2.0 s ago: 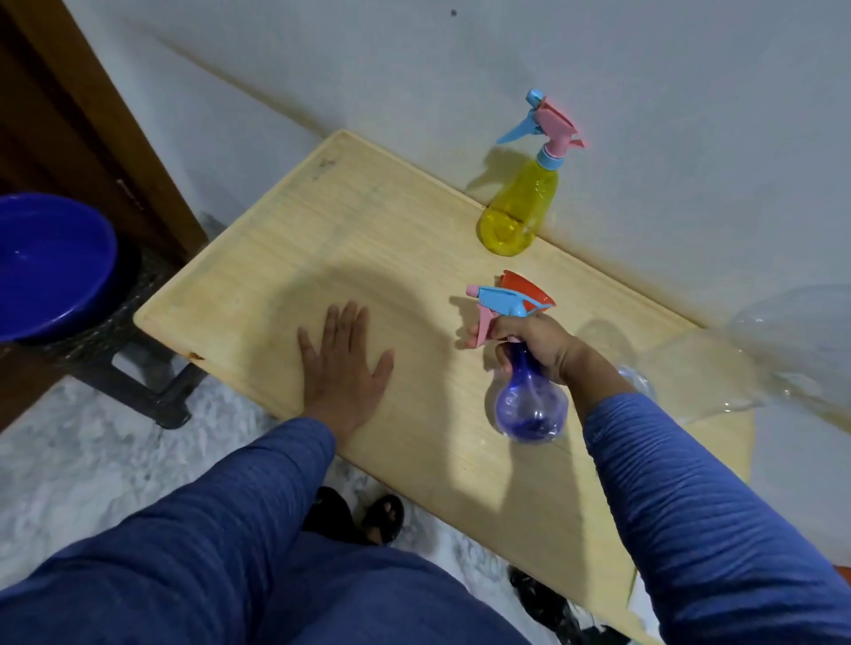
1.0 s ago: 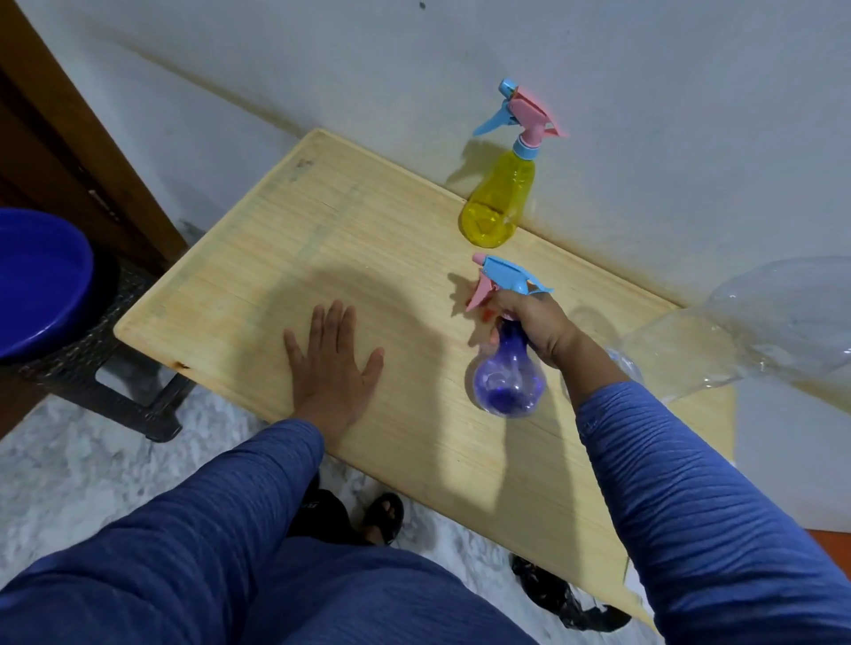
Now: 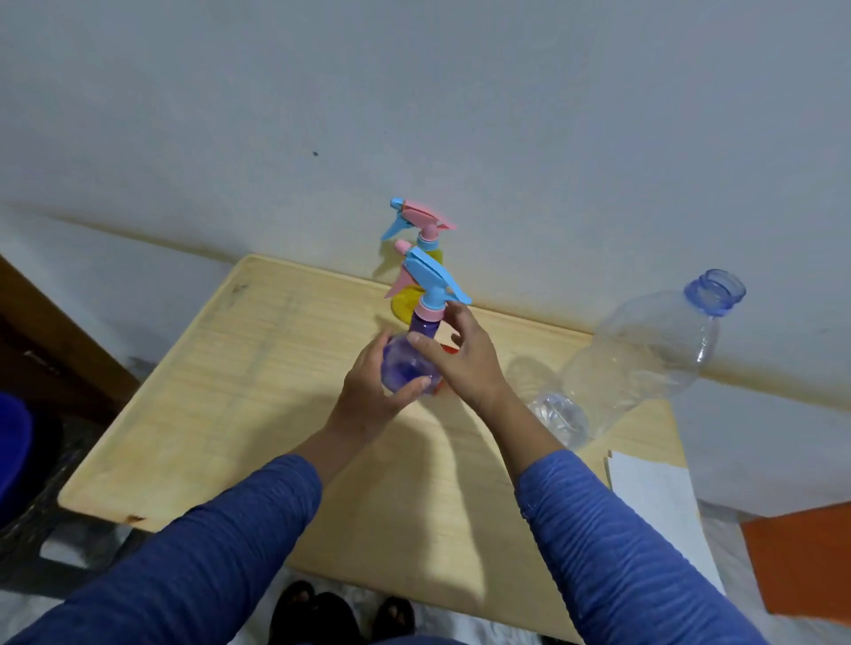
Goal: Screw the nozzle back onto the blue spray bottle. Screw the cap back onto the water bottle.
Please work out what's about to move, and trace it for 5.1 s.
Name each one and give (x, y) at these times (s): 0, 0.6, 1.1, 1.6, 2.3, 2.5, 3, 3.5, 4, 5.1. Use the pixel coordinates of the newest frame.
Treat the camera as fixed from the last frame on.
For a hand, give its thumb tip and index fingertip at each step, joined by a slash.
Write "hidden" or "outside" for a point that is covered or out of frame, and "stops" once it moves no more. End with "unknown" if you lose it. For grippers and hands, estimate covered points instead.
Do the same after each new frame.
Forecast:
blue spray bottle: (420, 335) (349, 276) (343, 264) stops
clear plastic water bottle: (636, 359) (636, 359) (636, 359) (636, 359) (636, 359) (636, 359) (636, 359) (636, 359) (626, 377) (653, 385)
blue bottle cap: hidden (566, 494) (566, 494) (566, 494) (566, 494) (566, 494) (566, 494) (566, 494) (566, 494) (742, 275)
left hand: (427, 380)/(398, 331) (351, 319)/(334, 272) (345, 296)/(331, 258) (342, 293)/(333, 258) (319, 314)/(304, 300) (309, 322)/(296, 315) (365, 367)/(352, 353) (453, 428)/(432, 398) (620, 426)/(573, 339) (692, 375)/(628, 293)
right hand: (408, 337)/(423, 308) (346, 295)/(363, 271) (338, 276)/(355, 258) (338, 282)/(354, 252) (357, 323)/(377, 319) (375, 320)/(398, 316) (436, 364)/(461, 368) (536, 456)/(551, 442) (567, 510)/(595, 477) (741, 291)/(730, 249)

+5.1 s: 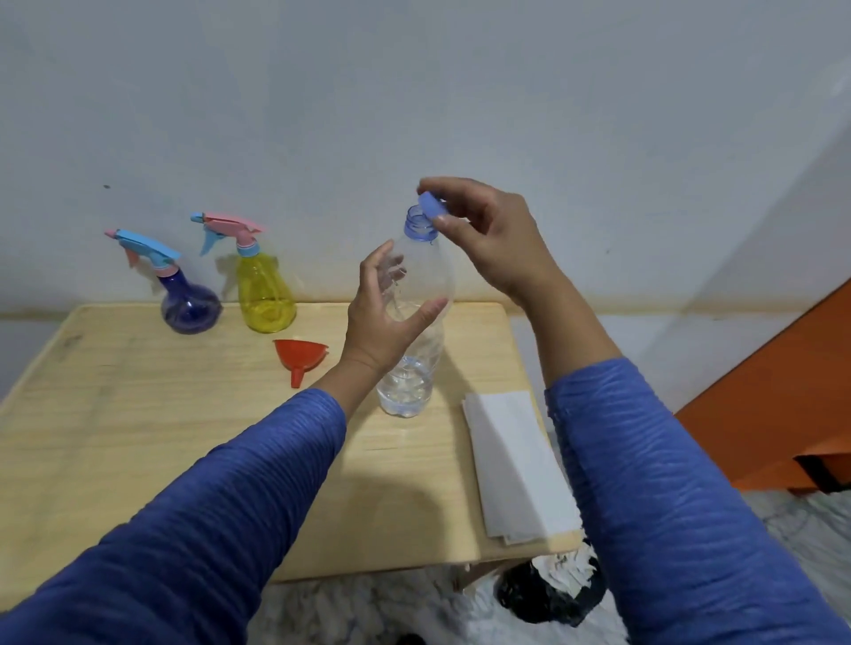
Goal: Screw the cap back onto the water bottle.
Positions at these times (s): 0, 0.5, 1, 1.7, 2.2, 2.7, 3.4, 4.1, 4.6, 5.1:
clear plastic water bottle: (414, 314) (414, 314) (411, 315) (411, 319) (411, 317) (410, 308) (416, 302) (414, 270) (419, 227) (414, 221)
blue bottle cap: (432, 206) (421, 217) (417, 216) (415, 220) (416, 220) (422, 221) (425, 218) (419, 179) (422, 144) (420, 142)
red funnel: (300, 358) (300, 358) (300, 358) (300, 358) (300, 358) (300, 358) (300, 358) (325, 312) (348, 300) (348, 320)
left hand: (444, 298)/(394, 247) (442, 302)/(394, 248) (440, 300)/(393, 248) (442, 304)/(391, 250) (442, 303)/(394, 249) (374, 335)/(347, 299) (313, 365)/(288, 323) (307, 330)/(287, 296) (339, 296)/(335, 292) (345, 299)/(336, 297)
right hand: (439, 219)/(424, 188) (393, 230)/(411, 206) (398, 222)/(410, 210) (399, 231)/(399, 216) (400, 225)/(402, 216) (384, 355)/(455, 271) (375, 375)/(443, 310) (373, 334)/(441, 284) (381, 288)/(439, 242) (380, 283)/(432, 232)

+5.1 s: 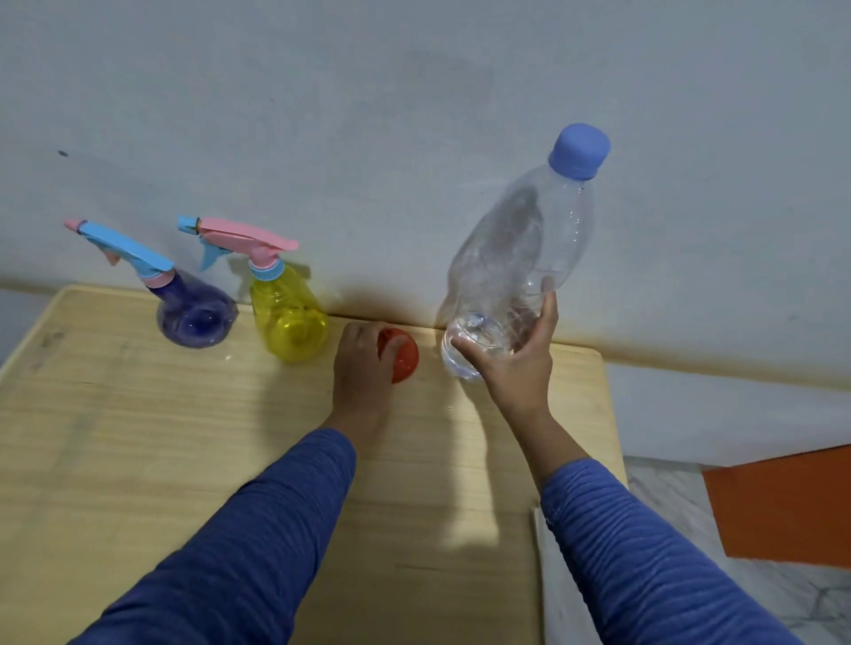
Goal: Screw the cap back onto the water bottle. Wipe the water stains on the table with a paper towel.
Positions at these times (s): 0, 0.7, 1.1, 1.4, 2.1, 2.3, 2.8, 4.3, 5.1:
clear plastic water bottle: (521, 259) (512, 284) stops
white paper towel: (564, 588) (564, 588) (564, 588) (564, 588) (564, 588) (564, 588) (596, 601) (583, 463) (431, 448)
left hand: (396, 336)/(384, 328) (386, 375)/(364, 363) (420, 396)/(407, 378) (521, 466)/(503, 442) outside/(584, 629) outside outside (542, 434)/(551, 433) (410, 459)/(410, 425)
right hand: (450, 340)/(543, 275) (495, 415)/(517, 405) (540, 458)/(567, 465) (640, 558)/(672, 587) outside outside outside (659, 525)/(654, 513) (448, 470)/(465, 432)

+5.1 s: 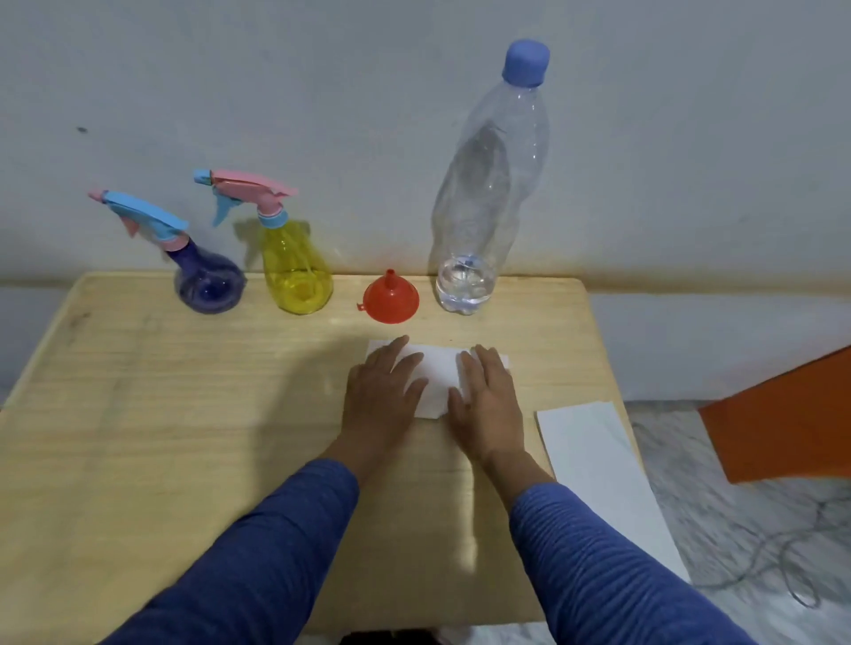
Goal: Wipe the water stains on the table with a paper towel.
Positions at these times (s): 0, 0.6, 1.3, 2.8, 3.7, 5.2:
white paper towel: (437, 378) (379, 367) (157, 393) (429, 497) (158, 555) (554, 557)
left hand: (419, 379)/(415, 354) (356, 372)/(349, 334) (115, 412)/(107, 373) (407, 511)/(408, 462) (104, 598)/(108, 540) (541, 569)/(537, 555)
right hand: (454, 384)/(465, 354) (380, 374)/(396, 338) (150, 409)/(159, 364) (430, 534)/(438, 468) (155, 604)/(166, 538) (592, 596)/(587, 577)

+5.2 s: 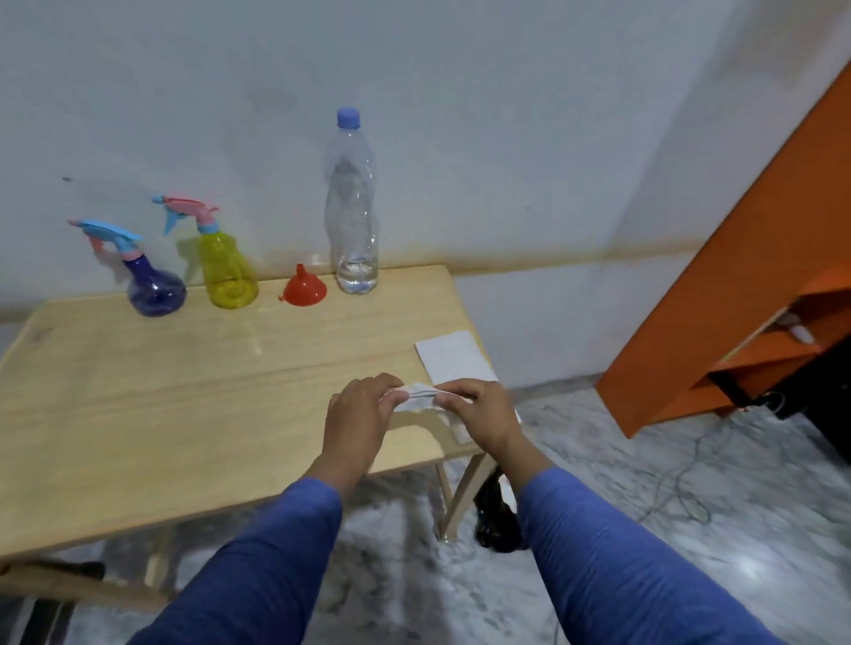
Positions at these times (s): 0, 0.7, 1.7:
white paper towel: (419, 396) (628, 400) (588, 454)
left hand: (401, 387)/(402, 387) (614, 395)/(616, 394) (570, 449)/(558, 438)
right hand: (436, 399)/(434, 392) (645, 412)/(648, 407) (590, 452)/(591, 446)

